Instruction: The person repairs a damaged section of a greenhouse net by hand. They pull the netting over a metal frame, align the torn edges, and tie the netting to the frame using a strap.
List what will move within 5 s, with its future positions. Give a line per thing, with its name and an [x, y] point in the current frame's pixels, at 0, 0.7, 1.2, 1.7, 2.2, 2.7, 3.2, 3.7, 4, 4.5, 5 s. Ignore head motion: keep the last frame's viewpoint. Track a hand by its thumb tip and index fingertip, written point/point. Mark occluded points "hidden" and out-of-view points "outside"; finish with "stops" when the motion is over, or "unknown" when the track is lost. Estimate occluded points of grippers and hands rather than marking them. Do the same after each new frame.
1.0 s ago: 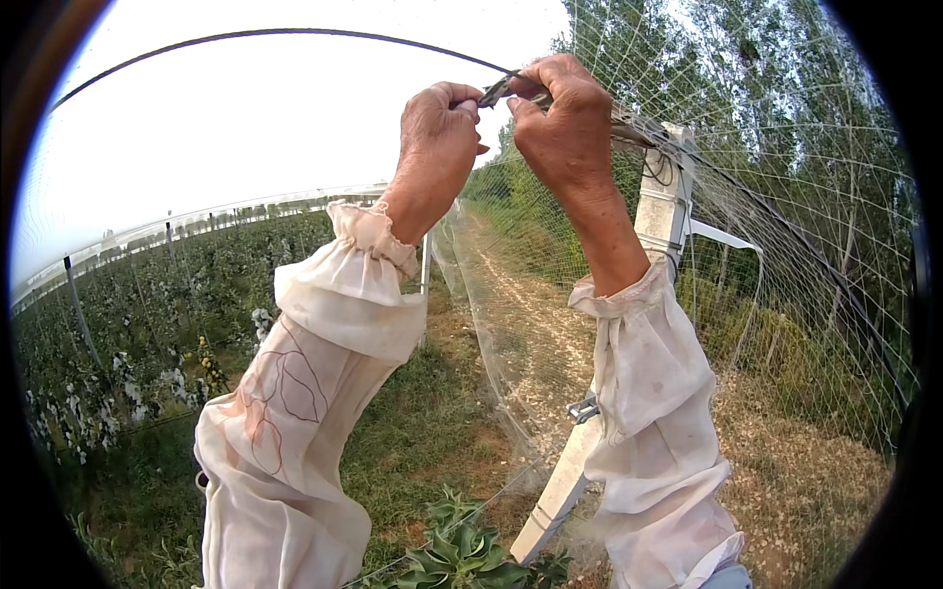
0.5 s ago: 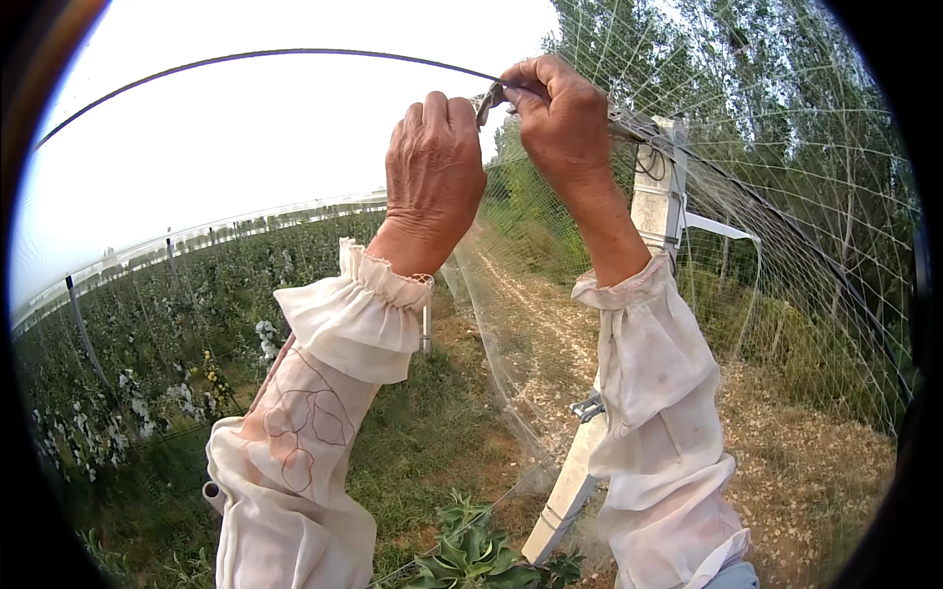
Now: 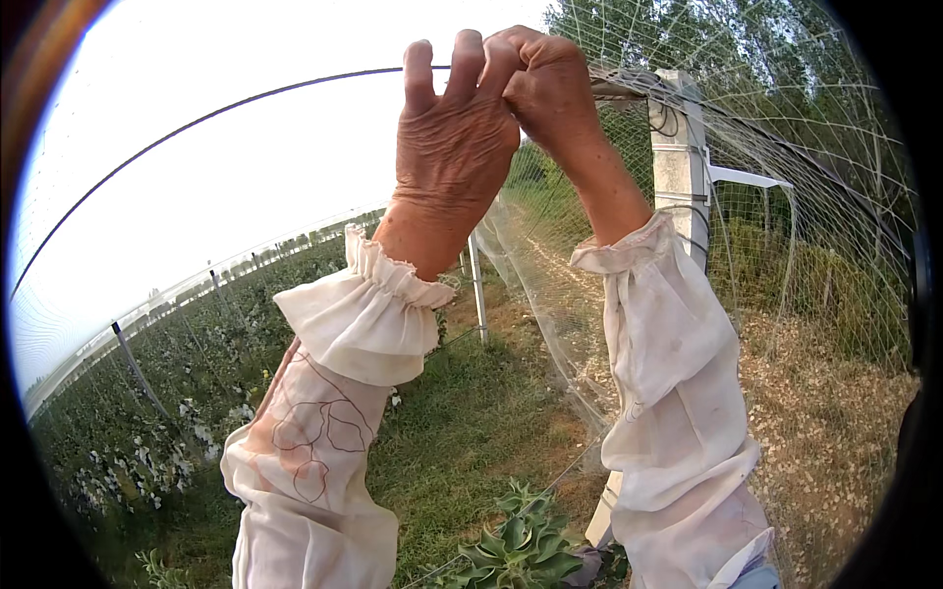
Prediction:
gray-green fabric strap: [461, 90] [454, 96] [453, 100] [466, 107] [461, 114] [459, 120] [466, 108] [499, 98] [494, 87] [449, 85] [454, 88]
left hand: [467, 111]/[470, 101] [418, 119]/[408, 123] [408, 120]/[407, 126] [427, 97]/[432, 93] [435, 86]/[454, 83] [438, 84]/[462, 78] [432, 78]/[449, 75] [427, 71]/[447, 64] [419, 76]/[423, 77] [416, 68]/[426, 64] [438, 80]/[429, 68]
right hand: [486, 72]/[476, 64] [487, 101]/[473, 73] [456, 112]/[456, 119] [467, 121]/[466, 128] [456, 146]/[452, 148] [458, 156]/[456, 162] [471, 137]/[462, 146] [540, 117]/[521, 119] [544, 107]/[523, 104] [481, 106]/[458, 100] [453, 107]/[448, 98]

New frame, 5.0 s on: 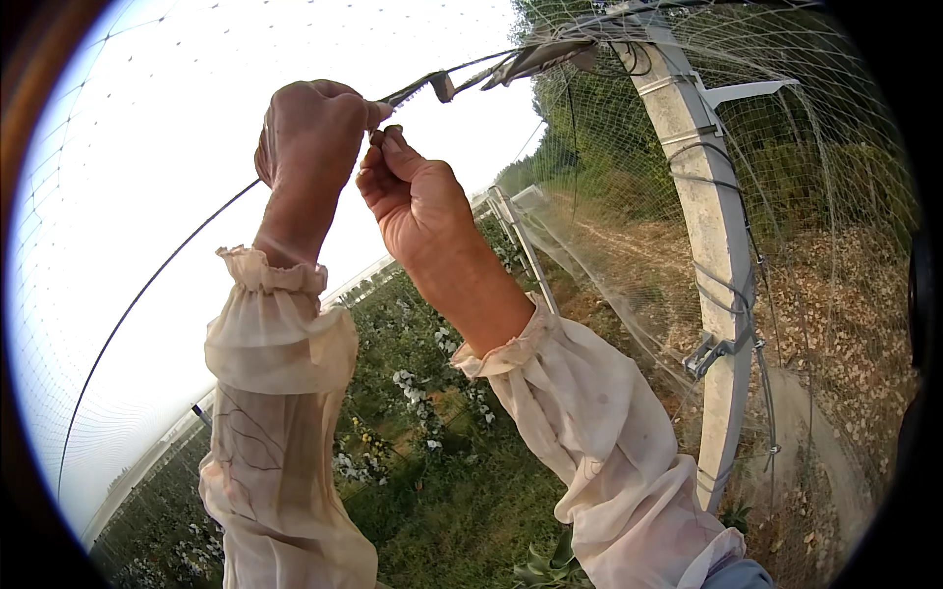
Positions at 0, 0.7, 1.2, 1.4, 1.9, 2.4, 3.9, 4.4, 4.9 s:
gray-green fabric strap: [386, 118] [377, 104] [371, 96] [375, 98] [374, 108] [374, 105] [377, 104] [379, 110] hidden
left hand: [366, 118]/[356, 109] [353, 119]/[340, 100] [354, 117]/[336, 101] [353, 112]/[346, 98] [352, 108]/[346, 90] [357, 115]/[346, 95] [364, 115]/[354, 98] stops
right hand: [391, 137]/[385, 130] [383, 120]/[386, 105] [367, 105]/[363, 104] [378, 107]/[374, 105] [386, 113]/[392, 101] [380, 119]/[375, 115] [387, 115]/[380, 111] [386, 112]/[387, 122] [374, 99]/[378, 99]

